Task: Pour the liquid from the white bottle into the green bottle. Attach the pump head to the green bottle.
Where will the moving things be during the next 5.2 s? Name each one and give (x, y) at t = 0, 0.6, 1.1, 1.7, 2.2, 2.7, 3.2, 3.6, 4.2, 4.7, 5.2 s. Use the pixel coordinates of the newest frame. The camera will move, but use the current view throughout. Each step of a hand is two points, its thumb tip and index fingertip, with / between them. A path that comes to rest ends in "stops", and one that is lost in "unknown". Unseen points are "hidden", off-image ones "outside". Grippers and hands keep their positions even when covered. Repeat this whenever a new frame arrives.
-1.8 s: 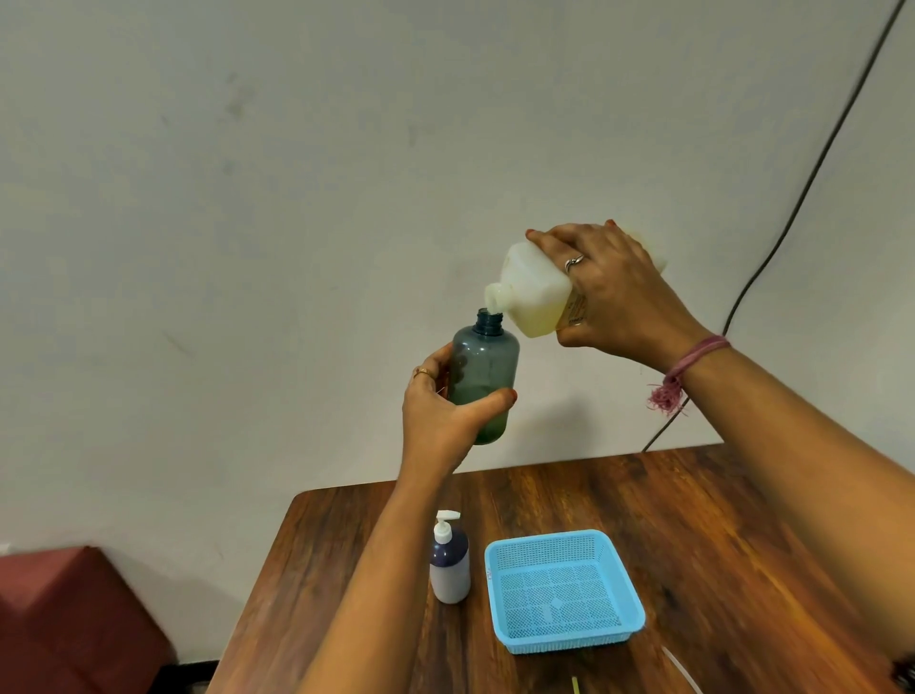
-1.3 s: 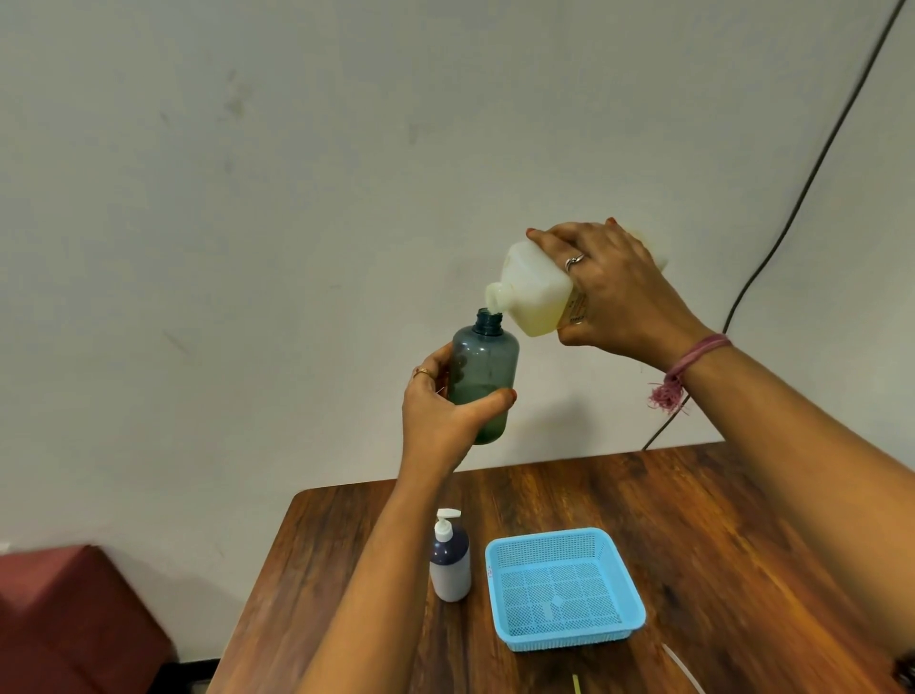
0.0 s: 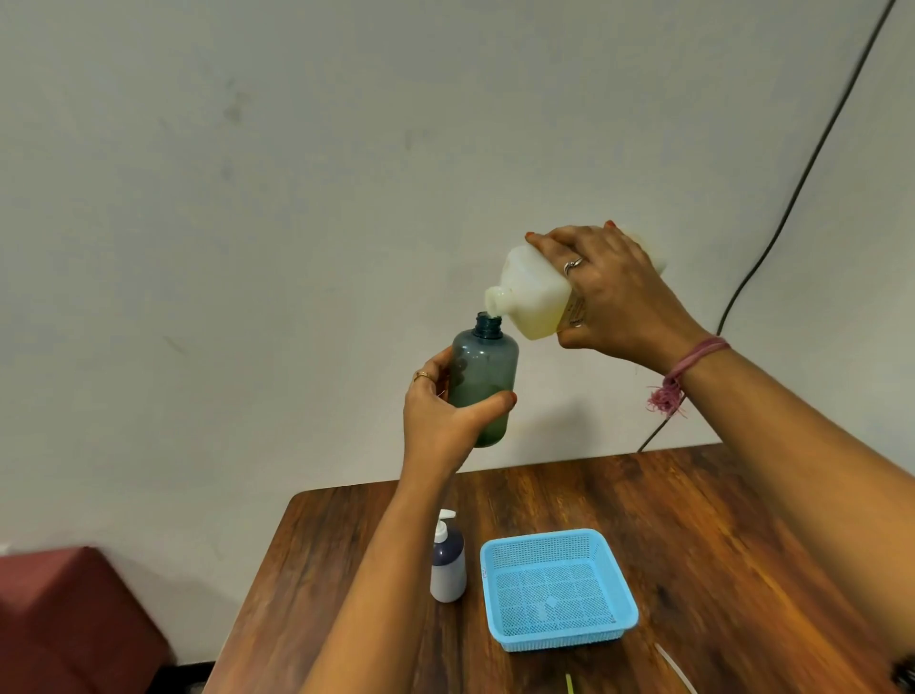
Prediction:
translucent white square bottle: (560, 288) (566, 299) (567, 336) (625, 552) (659, 676) outside stops
green bottle: (483, 382) (491, 390) (487, 410) (502, 592) outside outside outside outside (521, 659) (561, 515) (576, 431)
dark pump head with yellow tube: (569, 685) (569, 685) (569, 685) (569, 685) (569, 685) (569, 685) (569, 685) outside (641, 668) (645, 368) (592, 288)
left hand: (513, 395)/(458, 345) (520, 405)/(466, 353) (511, 430)/(467, 383) (520, 630)/(492, 567) outside/(512, 686) outside outside outside outside/(504, 633) (587, 537)/(541, 489) (604, 444)/(547, 401)
right hand: (562, 333)/(538, 234) (562, 345)/(546, 246) (553, 387)/(568, 291) (602, 585)/(627, 513) outside/(658, 631) outside/(671, 660) outside outside (622, 673)/(597, 634) (645, 371)/(631, 348) (606, 294)/(591, 279)

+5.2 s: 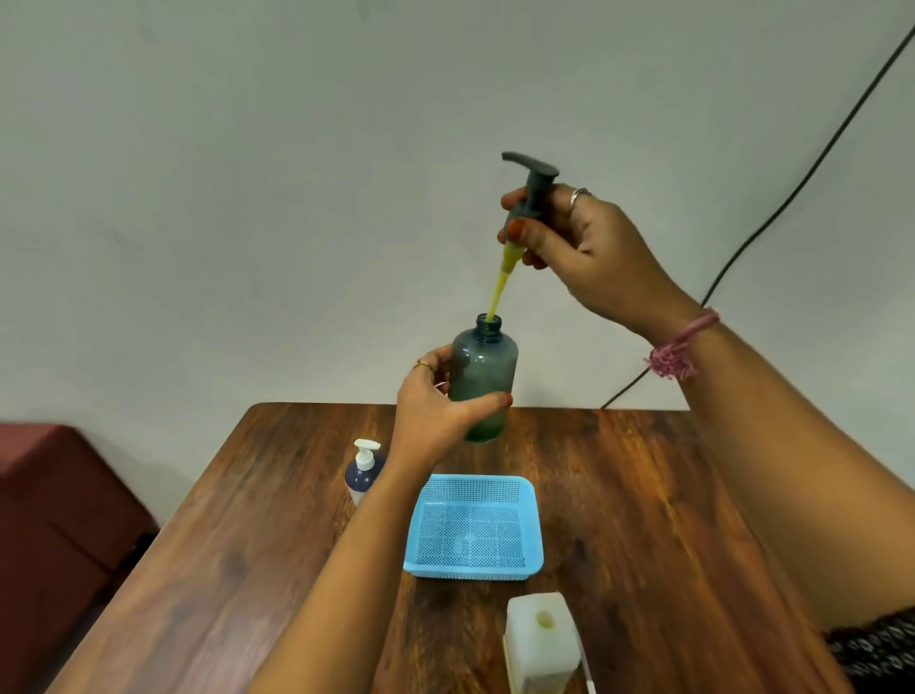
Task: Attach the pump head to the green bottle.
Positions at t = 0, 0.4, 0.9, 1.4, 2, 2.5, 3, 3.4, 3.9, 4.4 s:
green bottle: (482, 381) (498, 343) (513, 337) (522, 337) (526, 338) (535, 352) (538, 356) (539, 361) (542, 364) (535, 373)
dark pump head with yellow tube: (525, 219) (514, 236) (528, 249) (540, 245) (541, 255) (550, 271) (552, 275) (557, 278) (565, 283) (548, 297)
left hand: (505, 400)/(460, 345) (525, 355)/(472, 301) (544, 345)/(486, 291) (557, 344)/(494, 289) (560, 344)/(497, 290) (571, 359)/(505, 306) (574, 363)/(505, 311) (575, 367)/(505, 316) (582, 372)/(509, 321) (576, 380)/(503, 331)
right hand: (516, 225)/(505, 204) (507, 242)/(503, 222) (515, 255)/(517, 242) (524, 264)/(509, 235) (539, 240)/(528, 228) (545, 275)/(539, 244) (527, 309)/(530, 260) (541, 296)/(533, 260) (545, 300)/(548, 258) (542, 296)/(531, 273)

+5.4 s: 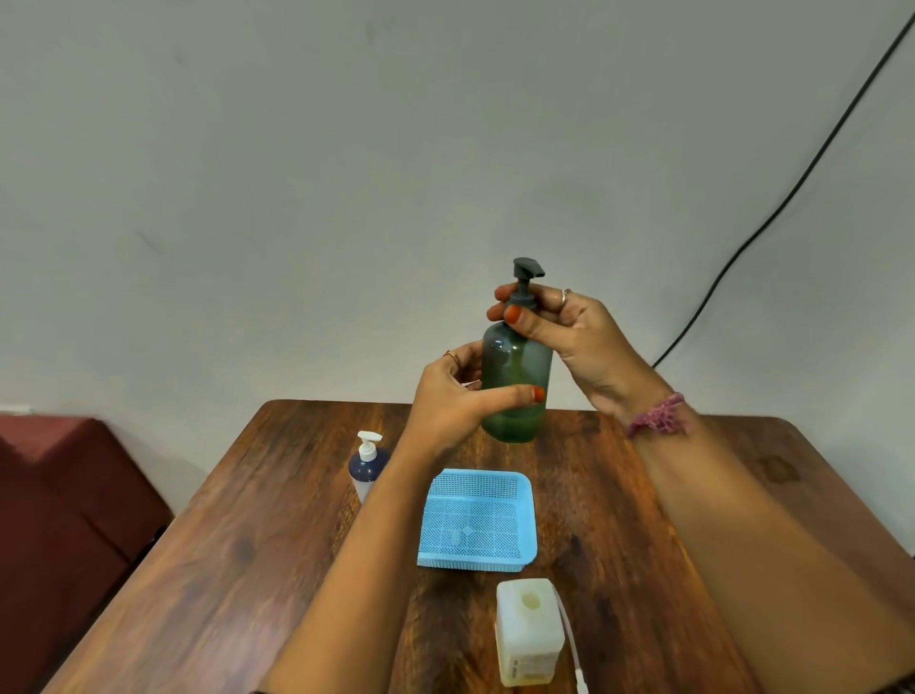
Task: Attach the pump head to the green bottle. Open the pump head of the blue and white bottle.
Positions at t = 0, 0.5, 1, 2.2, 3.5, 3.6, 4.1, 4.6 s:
green bottle: (515, 381) (513, 383) (497, 402) (423, 494) (425, 505) stops
dark pump head with yellow tube: (522, 299) (520, 306) (497, 339) (426, 463) (423, 470) stops
blue and white bottle: (366, 472) (366, 472) (366, 472) (366, 472) (363, 478) (357, 480) (347, 470) (427, 452)
white pump head with tube: (367, 449) (367, 449) (367, 449) (367, 449) (364, 454) (359, 454) (356, 432) (435, 394)
left hand: (537, 393)/(510, 355) (539, 396)/(503, 355) (502, 428)/(477, 373) (348, 512)/(356, 492) (379, 495)/(361, 454) (373, 497)/(355, 460) (374, 489)/(342, 443) (468, 470)/(417, 422)
right hand: (511, 313)/(499, 296) (502, 318)/(500, 297) (498, 419)/(492, 350) (402, 494)/(441, 473) (407, 544)/(441, 515) (400, 549)/(432, 519) (349, 461)/(385, 439) (417, 399)/(444, 384)

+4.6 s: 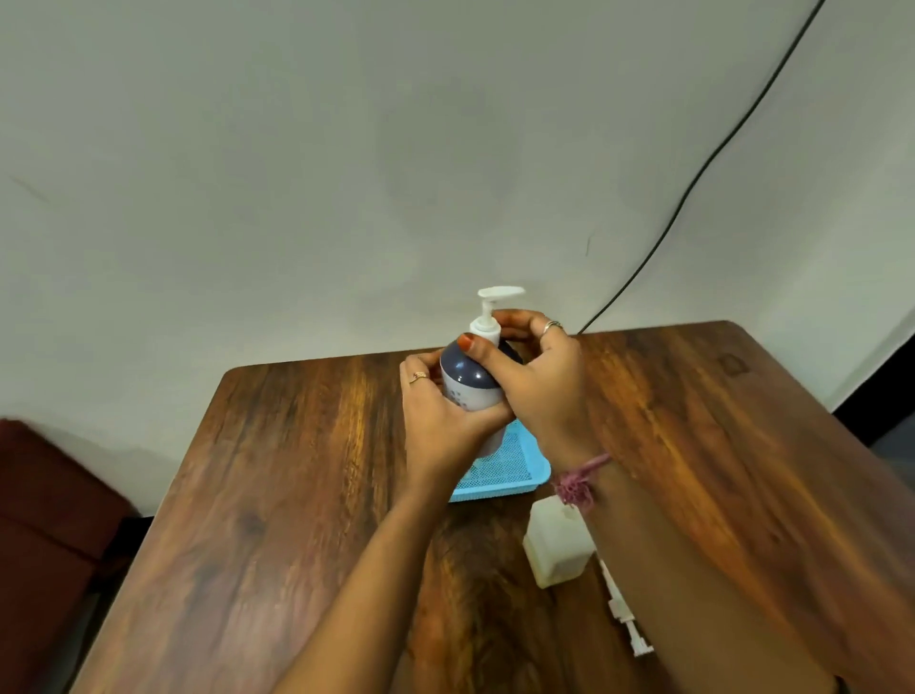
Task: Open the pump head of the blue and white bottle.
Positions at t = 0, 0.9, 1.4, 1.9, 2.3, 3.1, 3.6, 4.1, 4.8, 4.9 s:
blue and white bottle: (475, 389) (562, 332) (570, 320) (573, 320) (574, 321) (573, 330) (573, 333) (537, 363) (513, 387) (506, 388)
white pump head with tube: (485, 328) (574, 252) (580, 240) (588, 231) (579, 233) (578, 247) (585, 243) (605, 192) (608, 199) (611, 207)
left hand: (519, 401)/(456, 361) (608, 333)/(526, 291) (624, 321)/(530, 279) (621, 319)/(536, 280) (630, 320)/(535, 284) (627, 331)/(532, 292) (628, 332)/(534, 292) (578, 373)/(505, 331) (552, 400)/(483, 359) (548, 400)/(476, 361)
right hand: (467, 336)/(491, 316) (581, 263)/(561, 236) (589, 242)/(572, 215) (574, 243)/(585, 196) (578, 239)/(604, 167) (585, 252)/(584, 189) (567, 260)/(586, 203) (604, 202)/(619, 156) (610, 200)/(620, 164) (610, 207)/(621, 172)

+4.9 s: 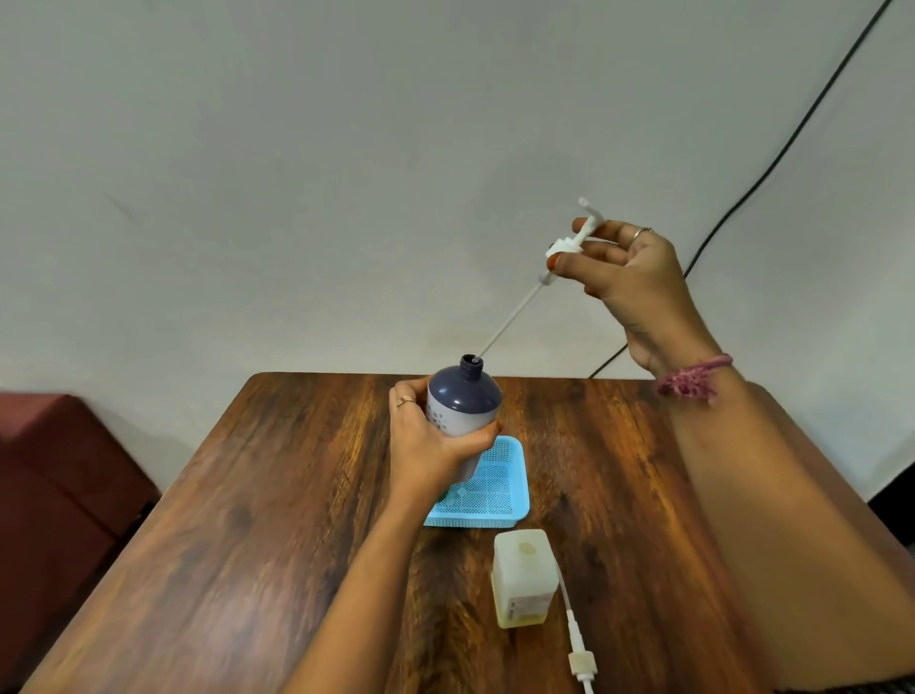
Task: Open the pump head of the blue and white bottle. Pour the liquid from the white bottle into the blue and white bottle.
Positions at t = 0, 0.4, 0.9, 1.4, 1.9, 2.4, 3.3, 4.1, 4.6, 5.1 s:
translucent white square bottle: (525, 578) (525, 578) (525, 578) (525, 578) (525, 578) (525, 577) (579, 271) (607, 197) (610, 191) (610, 189)
blue and white bottle: (462, 412) (399, 438) (351, 488) (344, 500) (364, 492) (404, 476) (492, 339) (517, 287) stops
white pump head with tube: (563, 255) (504, 372) (393, 614) (389, 636) (483, 538) stops
left hand: (500, 429)/(438, 384) (432, 454)/(379, 409) (381, 511)/(336, 458) (369, 530)/(333, 470) (392, 519)/(351, 464) (438, 499)/(388, 450) (540, 344)/(463, 298) (568, 294)/(486, 243) stops
right hand: (551, 253)/(571, 224) (520, 383)/(545, 354) (438, 654)/(442, 615) (452, 670)/(445, 627) (503, 630)/(563, 610) (493, 584)/(547, 558) (556, 314)/(588, 240) (600, 245)/(611, 137) (602, 241)/(608, 135) (602, 234)/(605, 132)

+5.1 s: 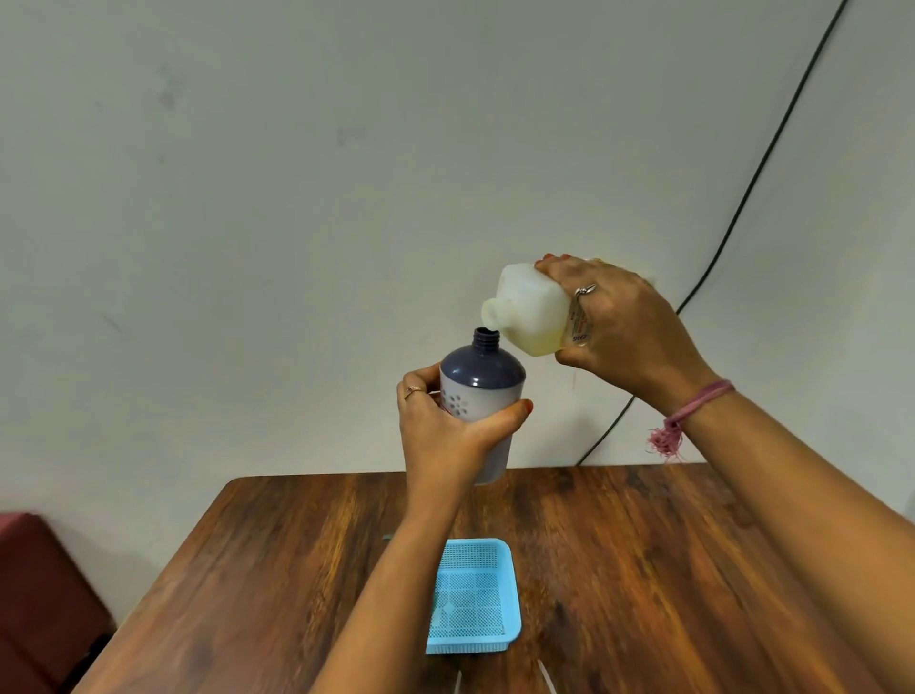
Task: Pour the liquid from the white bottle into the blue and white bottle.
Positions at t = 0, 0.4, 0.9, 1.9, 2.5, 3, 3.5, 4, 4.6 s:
translucent white square bottle: (559, 308) (560, 302) (564, 298) (569, 298) stops
right hand: (557, 347)/(548, 264) (556, 341)/(546, 261) (560, 335)/(549, 256) (570, 335)/(552, 257) stops

